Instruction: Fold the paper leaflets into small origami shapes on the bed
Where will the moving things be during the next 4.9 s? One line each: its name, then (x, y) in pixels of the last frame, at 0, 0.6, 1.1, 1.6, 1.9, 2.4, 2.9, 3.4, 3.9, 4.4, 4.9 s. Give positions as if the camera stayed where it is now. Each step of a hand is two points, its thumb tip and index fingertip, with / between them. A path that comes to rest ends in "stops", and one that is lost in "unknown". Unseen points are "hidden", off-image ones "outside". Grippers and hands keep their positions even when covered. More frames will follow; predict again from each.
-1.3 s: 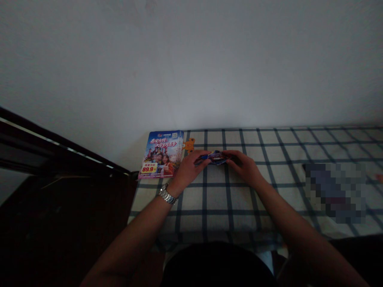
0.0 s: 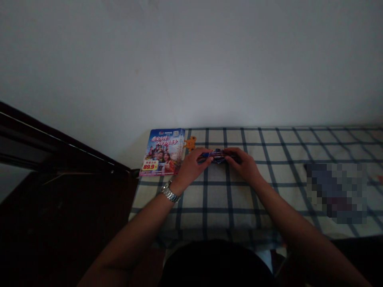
blue and pink origami paper boat: (217, 156) (218, 156) (217, 162) (219, 162) (222, 163) (235, 165) (243, 161) (258, 145) (268, 143) stops
left hand: (212, 159)/(212, 152) (212, 159)/(212, 152) (210, 156)/(210, 155) (216, 174)/(217, 154) (216, 170)/(218, 153) (229, 173)/(232, 156) (239, 168)/(243, 153) (233, 162)/(238, 151) (230, 164)/(234, 156) (219, 168)/(223, 160) (212, 171)/(216, 163)
right hand: (226, 158)/(224, 151) (225, 158)/(224, 152) (222, 169)/(221, 152) (225, 170)/(224, 154) (228, 171)/(228, 154) (242, 174)/(242, 158) (252, 168)/(252, 155) (263, 151)/(267, 145) (269, 147)/(275, 144) (271, 148)/(273, 142) (226, 165)/(222, 158)

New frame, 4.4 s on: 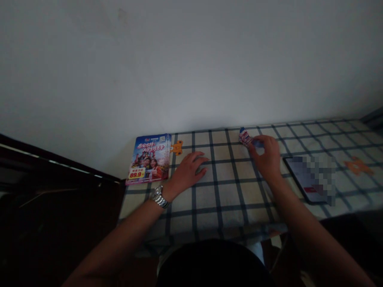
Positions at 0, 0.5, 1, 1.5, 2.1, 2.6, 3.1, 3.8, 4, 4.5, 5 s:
colorful printed paper leaflet: (147, 158) (147, 158) (147, 158) (147, 158) (147, 158) (150, 160) (150, 158) (192, 160) (198, 160) stops
left hand: (205, 169)/(209, 161) (199, 173)/(202, 165) (199, 174)/(202, 165) (186, 174)/(191, 165) (153, 185)/(153, 174) (148, 179)/(150, 173) (147, 174)/(148, 173) (198, 178)/(201, 176) (208, 178)/(210, 177) (207, 191)/(208, 174) (200, 180)/(204, 168)
right hand: (251, 145)/(253, 140) (212, 165)/(208, 159) (211, 167)/(208, 161) (212, 167)/(209, 162) (212, 167)/(210, 162) (212, 167)/(209, 162) (212, 167)/(210, 162) (218, 160)/(214, 156) (217, 163)/(213, 159) (216, 167)/(212, 163) (216, 166)/(212, 163)

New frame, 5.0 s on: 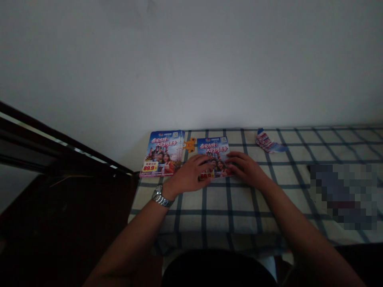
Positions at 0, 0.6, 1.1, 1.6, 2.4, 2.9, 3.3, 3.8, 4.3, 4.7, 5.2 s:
colorful printed paper leaflet: (214, 158) (214, 160) (216, 166) (215, 166) (217, 170) stops
left hand: (211, 179)/(217, 168) (212, 171)/(216, 167) (209, 168)/(211, 165) (209, 166)/(209, 154) (209, 166)/(213, 158) (209, 166)/(211, 157) (208, 166)/(210, 157) (208, 165)/(210, 157) (208, 165)/(210, 157) (208, 165)/(210, 158) (209, 166)/(214, 163)

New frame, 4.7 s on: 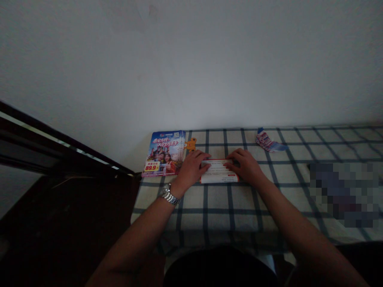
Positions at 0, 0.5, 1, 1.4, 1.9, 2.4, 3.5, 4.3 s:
left hand: (209, 165)/(211, 157) (210, 166)/(215, 163) (212, 168)/(217, 168) (221, 179)/(221, 170) (216, 177)/(220, 168) (218, 178)/(220, 168) (218, 181)/(220, 168) (218, 184)/(219, 168)
right hand: (226, 164)/(227, 160) (226, 164)/(225, 161) (226, 164)/(225, 163) (227, 164)/(225, 163) (226, 172)/(221, 165) (223, 176)/(220, 169) (221, 181)/(220, 167) (224, 183)/(221, 166)

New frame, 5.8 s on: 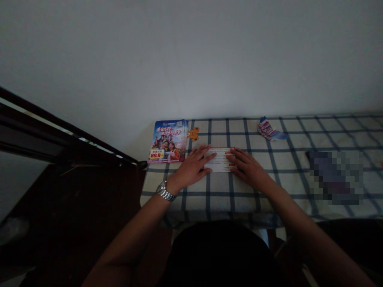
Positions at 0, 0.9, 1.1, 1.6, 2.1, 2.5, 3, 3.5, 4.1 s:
colorful printed paper leaflet: (219, 159) (218, 157) (217, 156) (216, 157) (216, 156) (216, 157) (217, 147) stops
left hand: (210, 170)/(217, 155) (213, 175)/(221, 169) (221, 178)/(225, 165) (226, 179)/(228, 166) (225, 180)/(228, 167) (225, 180)/(228, 166) (223, 161)/(226, 154) (218, 158)/(224, 154) (218, 158)/(223, 153)
right hand: (233, 169)/(227, 157) (235, 162)/(229, 154) (234, 159)/(230, 155) (230, 161)/(227, 159) (230, 148)/(229, 150) (232, 143)/(231, 145) (229, 146)/(228, 146) (229, 146)/(227, 146) (231, 162)/(227, 146)

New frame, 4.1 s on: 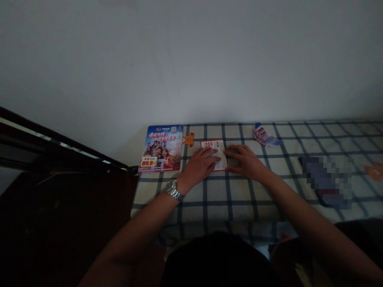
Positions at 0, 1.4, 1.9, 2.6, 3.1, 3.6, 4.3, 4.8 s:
left hand: (214, 165)/(220, 160) (214, 165)/(221, 161) (217, 170)/(222, 160) (217, 166)/(219, 163) (218, 170)/(218, 163) (211, 161)/(212, 156) (210, 155)/(213, 147) (211, 157)/(215, 153)
right hand: (228, 169)/(224, 153) (226, 152)/(223, 151) (225, 159)/(224, 158) (226, 166)/(223, 159) (227, 161)/(225, 161) (228, 159)/(227, 158) (225, 154)/(224, 149) (224, 157)/(220, 153)

